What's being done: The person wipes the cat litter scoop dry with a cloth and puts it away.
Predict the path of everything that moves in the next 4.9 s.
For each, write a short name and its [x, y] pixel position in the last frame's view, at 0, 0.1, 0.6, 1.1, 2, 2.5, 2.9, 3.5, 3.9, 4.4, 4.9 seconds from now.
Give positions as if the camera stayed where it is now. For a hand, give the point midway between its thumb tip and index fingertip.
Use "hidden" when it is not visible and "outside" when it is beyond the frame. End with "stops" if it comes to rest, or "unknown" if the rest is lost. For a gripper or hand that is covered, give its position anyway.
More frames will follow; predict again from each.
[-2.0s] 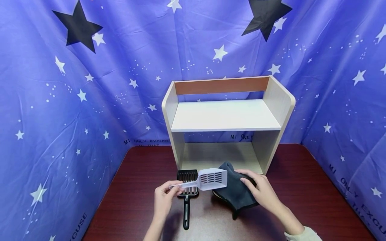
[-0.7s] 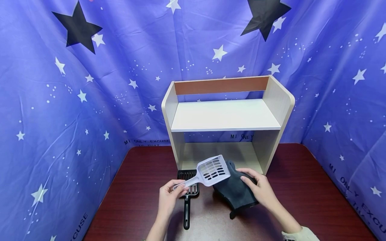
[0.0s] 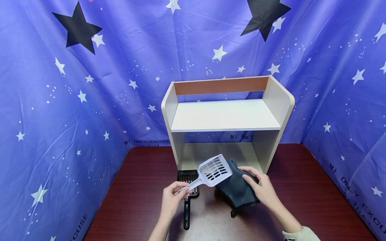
dark gray cloth: [238, 187] [238, 187] [239, 185] [239, 182] [236, 180] [232, 179] [230, 183] [228, 189] [227, 193] [226, 198] [225, 204]
left hand: [191, 189] [192, 189] [196, 192] [203, 198] [207, 195] [210, 196] [210, 195] stops
right hand: [244, 172] [245, 172] [246, 171] [246, 169] [243, 167] [239, 169] [236, 173] [232, 178] [229, 182] [225, 187] [223, 192]

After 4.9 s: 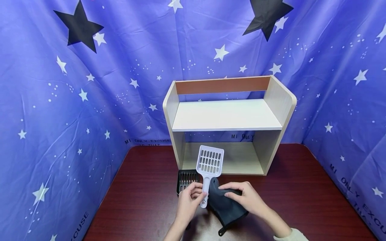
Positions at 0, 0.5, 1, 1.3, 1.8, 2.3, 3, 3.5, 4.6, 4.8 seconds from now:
white plastic litter scoop: [209, 169] [207, 169] [207, 169] [206, 169] [211, 172] [213, 172] [211, 167] [211, 163] [200, 132] [197, 125]
dark gray cloth: [226, 204] [231, 202] [235, 193] [238, 186] [239, 179] [236, 183] [230, 193] [228, 195] [239, 196] [239, 196]
left hand: [209, 192] [208, 191] [207, 192] [207, 192] [211, 195] [213, 195] [212, 190] [212, 186] [198, 152] [196, 143]
right hand: [224, 192] [232, 189] [239, 181] [244, 173] [244, 166] [239, 169] [229, 181] [228, 185] [244, 184] [245, 184]

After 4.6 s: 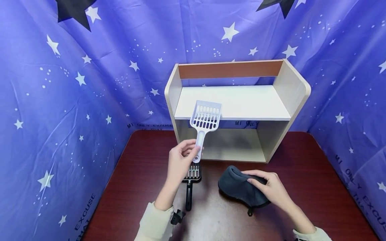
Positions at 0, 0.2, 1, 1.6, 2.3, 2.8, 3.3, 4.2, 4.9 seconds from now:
white plastic litter scoop: [204, 123] [201, 115] [191, 103] stops
left hand: [202, 145] [199, 135] [191, 114] [191, 114] [189, 125] [187, 149] [185, 173] [186, 192] [190, 195]

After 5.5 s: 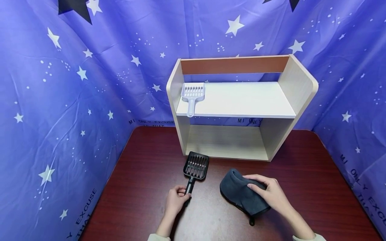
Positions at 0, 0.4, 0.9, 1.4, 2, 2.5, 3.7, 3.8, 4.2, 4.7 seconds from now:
black plastic litter scoop: [194, 173] [199, 175] [205, 174] [217, 175] [218, 180] stops
dark gray cloth: [243, 192] [242, 191] [244, 197] [241, 189] [239, 184] [239, 183] stops
left hand: [191, 194] [187, 191] [190, 186] [200, 186] [205, 186] [207, 187] [210, 190] [210, 190] [208, 189] [205, 187]
right hand: [249, 181] [251, 180] [247, 181] [244, 180] [244, 170] [245, 169] [248, 168] [248, 168] [249, 167] [250, 165]

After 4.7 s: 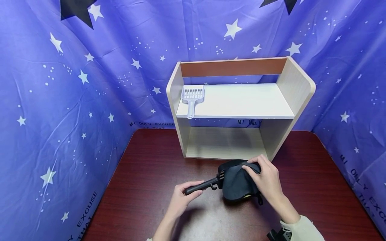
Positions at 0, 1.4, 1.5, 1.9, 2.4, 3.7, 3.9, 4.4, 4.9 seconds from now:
black plastic litter scoop: [220, 179] [216, 174] [215, 174] [213, 172] [215, 173] [216, 176] [217, 175] [215, 173] [211, 172]
dark gray cloth: [240, 182] [247, 178] [247, 178] [244, 177] [237, 181] [235, 182] [237, 180] [242, 178] [250, 176]
left hand: [205, 188] [196, 183] [195, 182] [193, 180] [197, 180] [200, 182] [198, 182] [195, 181] [190, 180]
right hand: [250, 166] [258, 162] [259, 162] [254, 164] [245, 167] [245, 167] [247, 167] [253, 165] [264, 162]

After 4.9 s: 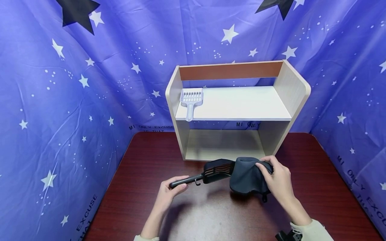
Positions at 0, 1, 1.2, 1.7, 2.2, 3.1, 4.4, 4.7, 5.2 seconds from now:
black plastic litter scoop: [210, 174] [212, 179] [215, 181] [220, 185] [220, 187] [214, 177] [219, 181] [219, 182] [220, 184]
dark gray cloth: [249, 177] [248, 168] [244, 168] [232, 170] [227, 176] [237, 173] [235, 171] [230, 170] [226, 175]
left hand: [190, 182] [189, 186] [192, 187] [197, 189] [198, 190] [190, 184] [196, 187] stops
right hand: [263, 163] [261, 160] [254, 160] [237, 165] [232, 174] [241, 169] [240, 165] [235, 166] [232, 172]

